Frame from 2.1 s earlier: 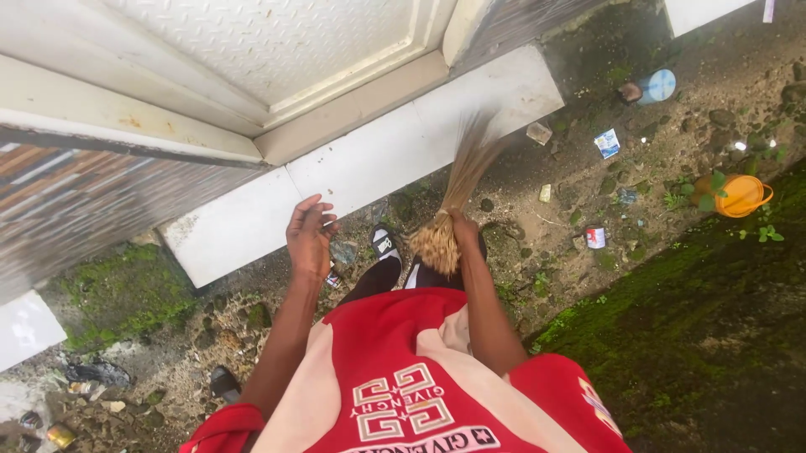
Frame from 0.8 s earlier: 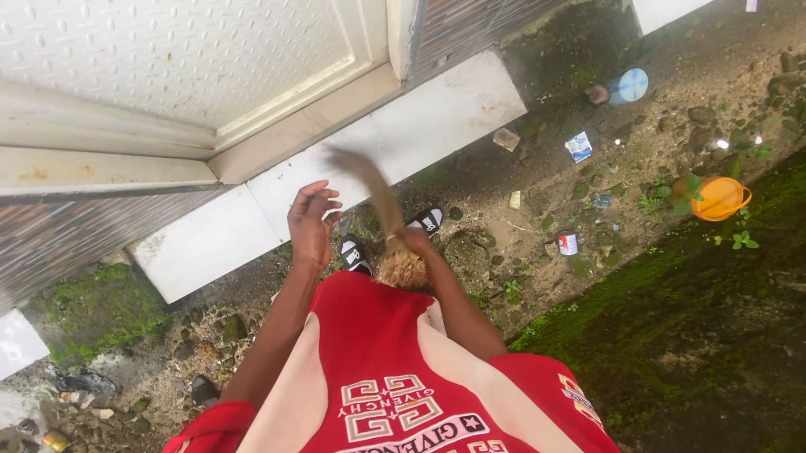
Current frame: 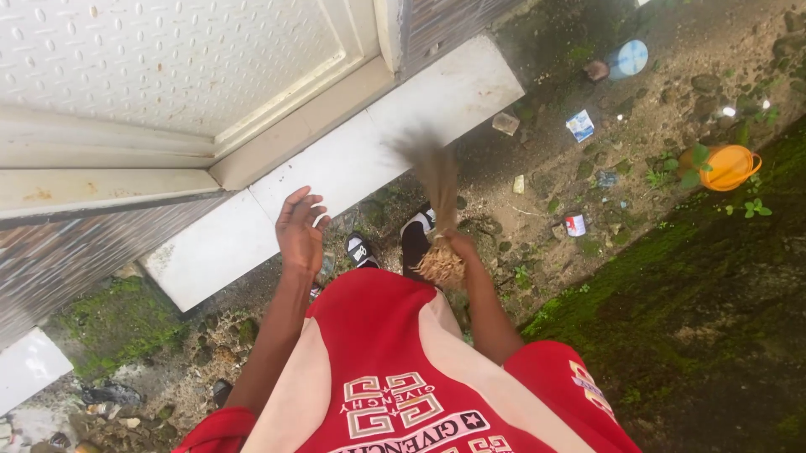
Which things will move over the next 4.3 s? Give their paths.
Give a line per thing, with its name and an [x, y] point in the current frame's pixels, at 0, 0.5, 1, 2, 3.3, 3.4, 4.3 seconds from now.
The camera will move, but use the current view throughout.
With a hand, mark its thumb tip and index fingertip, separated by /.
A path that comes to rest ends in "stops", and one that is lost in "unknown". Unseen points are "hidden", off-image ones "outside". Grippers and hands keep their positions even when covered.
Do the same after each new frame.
straw hand broom: [443, 209] [387, 213] [413, 185] [458, 139] [456, 177] [483, 183] [482, 160]
left hand: [311, 202]/[312, 194] [334, 199]/[336, 190] [357, 191]/[357, 182] [395, 178]/[396, 171] [420, 157]/[422, 150] [421, 160]/[424, 154] [443, 146]/[446, 139]
right hand: [445, 231]/[441, 239] [395, 236]/[401, 235] [413, 207]/[418, 201] [452, 159]/[455, 157] [456, 206]/[458, 204] [470, 203]/[467, 212] [474, 187]/[476, 185]

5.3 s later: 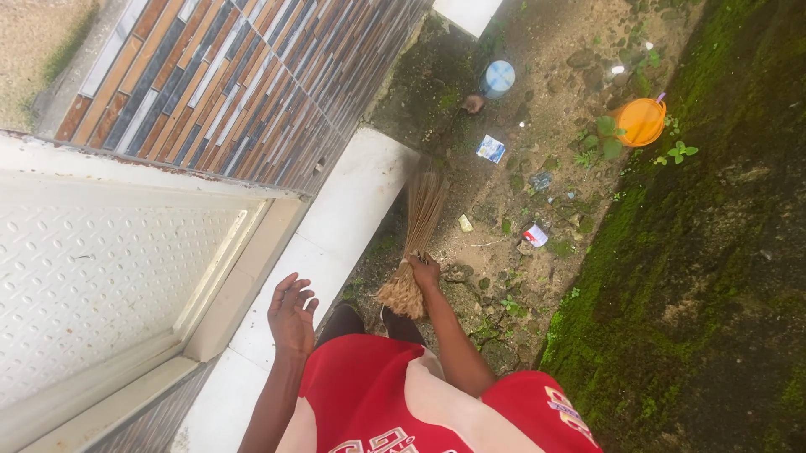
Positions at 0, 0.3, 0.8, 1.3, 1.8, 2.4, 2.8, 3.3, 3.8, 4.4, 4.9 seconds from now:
straw hand broom: [417, 240] [372, 252] [432, 212] [437, 187] [434, 163] [446, 115] [485, 77] [506, 58] [510, 30] [538, 40] [519, 43]
left hand: [298, 287]/[299, 279] [318, 276]/[317, 267] [322, 245]/[320, 236] [371, 181]/[369, 175] [402, 114]/[401, 110] [394, 96]/[391, 95] [400, 80]/[394, 81] [481, 41]/[478, 39] [503, 36]/[502, 29] [483, 12]/[478, 11] outside
right hand: [409, 255]/[420, 251] [375, 284]/[378, 270] [420, 243]/[432, 230] [442, 208]/[446, 203] [447, 172]/[452, 168] [454, 126]/[458, 129] [493, 90]/[489, 95] [512, 73]/[512, 77] [520, 39]/[519, 48] [533, 48]/[532, 56] [516, 60]/[511, 68]

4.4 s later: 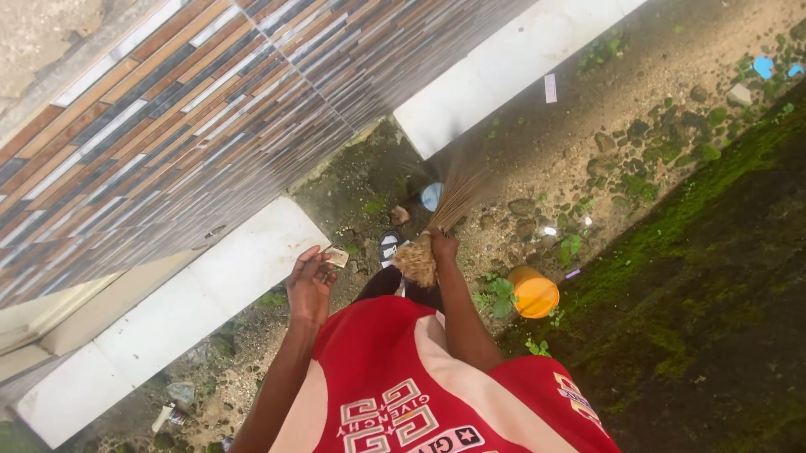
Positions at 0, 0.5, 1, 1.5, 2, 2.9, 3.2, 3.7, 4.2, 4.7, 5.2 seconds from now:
straw hand broom: [442, 219] [436, 203] [450, 174] [468, 180] [485, 158] [597, 100] [526, 110] [549, 84] [590, 60] [628, 48] [573, 75]
left hand: [316, 256]/[318, 247] [333, 235]/[336, 228] [394, 203]/[394, 196] [454, 187]/[452, 181] [497, 168]/[496, 161] [558, 111]/[556, 104] [598, 79]/[598, 74] [629, 21]/[629, 18] outside outside outside
right hand: [431, 227]/[434, 228] [423, 221]/[422, 221] [447, 197]/[446, 195] [467, 203]/[467, 199] [487, 180]/[491, 182] [581, 122]/[586, 113] [527, 133]/[532, 136] [552, 109]/[548, 110] [581, 90]/[579, 86] [625, 67]/[628, 73] [588, 92]/[582, 93]

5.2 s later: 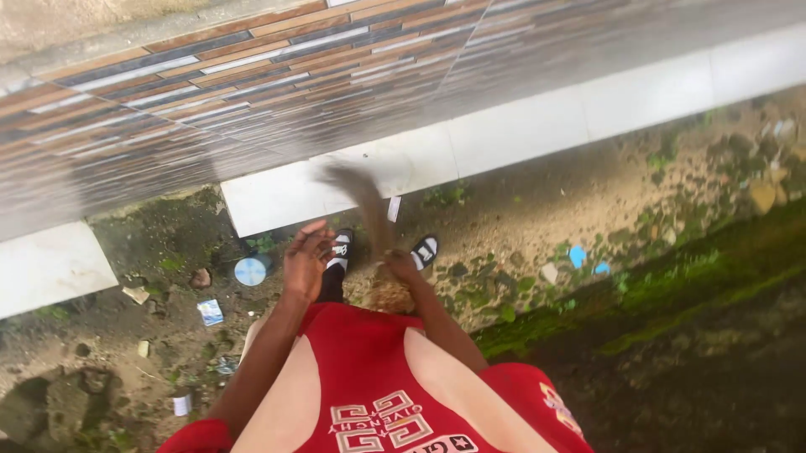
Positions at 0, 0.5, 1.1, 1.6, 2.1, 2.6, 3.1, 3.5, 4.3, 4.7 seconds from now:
straw hand broom: [379, 234] [430, 240] [500, 209] [472, 226] [544, 210] [594, 185] [540, 217] [667, 193] [701, 161] [618, 180]
left hand: [322, 238]/[324, 229] [368, 253]/[371, 247] [360, 227]/[360, 217] [427, 211]/[425, 204] [512, 207]/[513, 200] [547, 206]/[551, 199] [614, 187]/[615, 178] [647, 169]/[644, 164] [704, 136]/[705, 130] [734, 129]/[733, 124]
right hand: [382, 257]/[383, 252] [430, 272]/[430, 274] [482, 221]/[494, 224] [474, 248]/[473, 253] [538, 243]/[532, 247] [579, 201]/[576, 201] [549, 229]/[538, 234] [654, 209]/[651, 213] [696, 172]/[684, 176] [626, 197]/[619, 193]

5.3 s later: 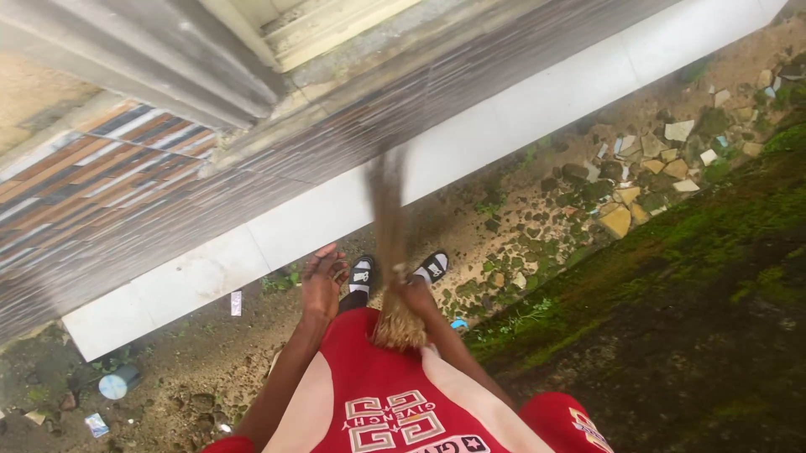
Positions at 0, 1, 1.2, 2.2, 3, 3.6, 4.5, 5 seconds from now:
straw hand broom: [393, 249] [397, 254] [465, 208] [538, 172] [583, 183] [515, 180] [589, 143] [571, 155]
left hand: [333, 255]/[334, 248] [394, 249]/[397, 242] [382, 256]/[385, 250] [474, 192]/[475, 187] [509, 146]/[507, 141] [509, 138]/[508, 133] [566, 107]/[564, 102] [632, 96]/[630, 93]
right hand: [390, 284]/[393, 280] [396, 273]/[398, 267] [454, 229]/[459, 230] [529, 190]/[536, 193] [579, 193]/[573, 205] [520, 187]/[518, 198] [587, 161]/[578, 166] [587, 175]/[582, 180]

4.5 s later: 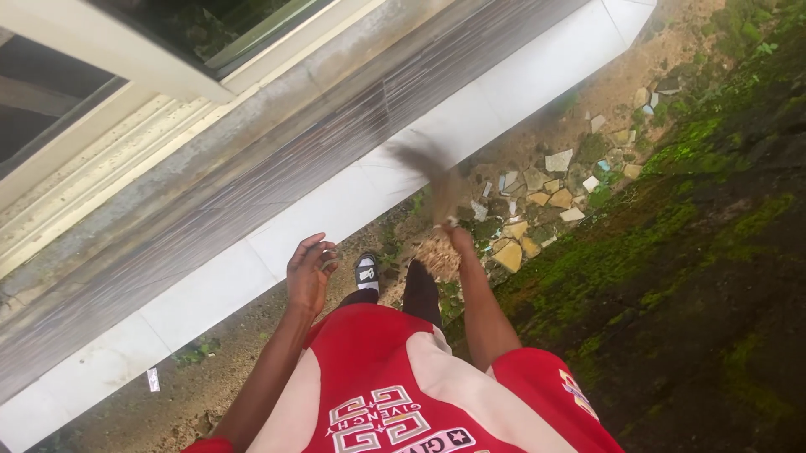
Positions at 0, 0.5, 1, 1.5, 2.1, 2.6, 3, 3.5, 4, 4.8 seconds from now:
straw hand broom: [443, 208] [401, 242] [503, 173] [451, 234] [447, 219] [519, 177] [483, 185] [564, 126] [608, 115] [633, 104]
left hand: [322, 246]/[324, 238] [388, 226]/[390, 220] [392, 229]/[394, 222] [433, 216]/[434, 209] [448, 205]/[449, 198] [460, 191]/[460, 184] [518, 138]/[517, 131] [569, 72]/[567, 69] [591, 41]/[590, 40] [606, 19]/[603, 16]
right hand: [440, 228]/[438, 230] [414, 264]/[419, 263] [498, 191]/[506, 188] [458, 250]/[459, 256] [457, 236]/[457, 232] [512, 187]/[521, 191] [492, 202]/[485, 205] [553, 143]/[558, 143] [603, 120]/[601, 136] [618, 115]/[626, 118]

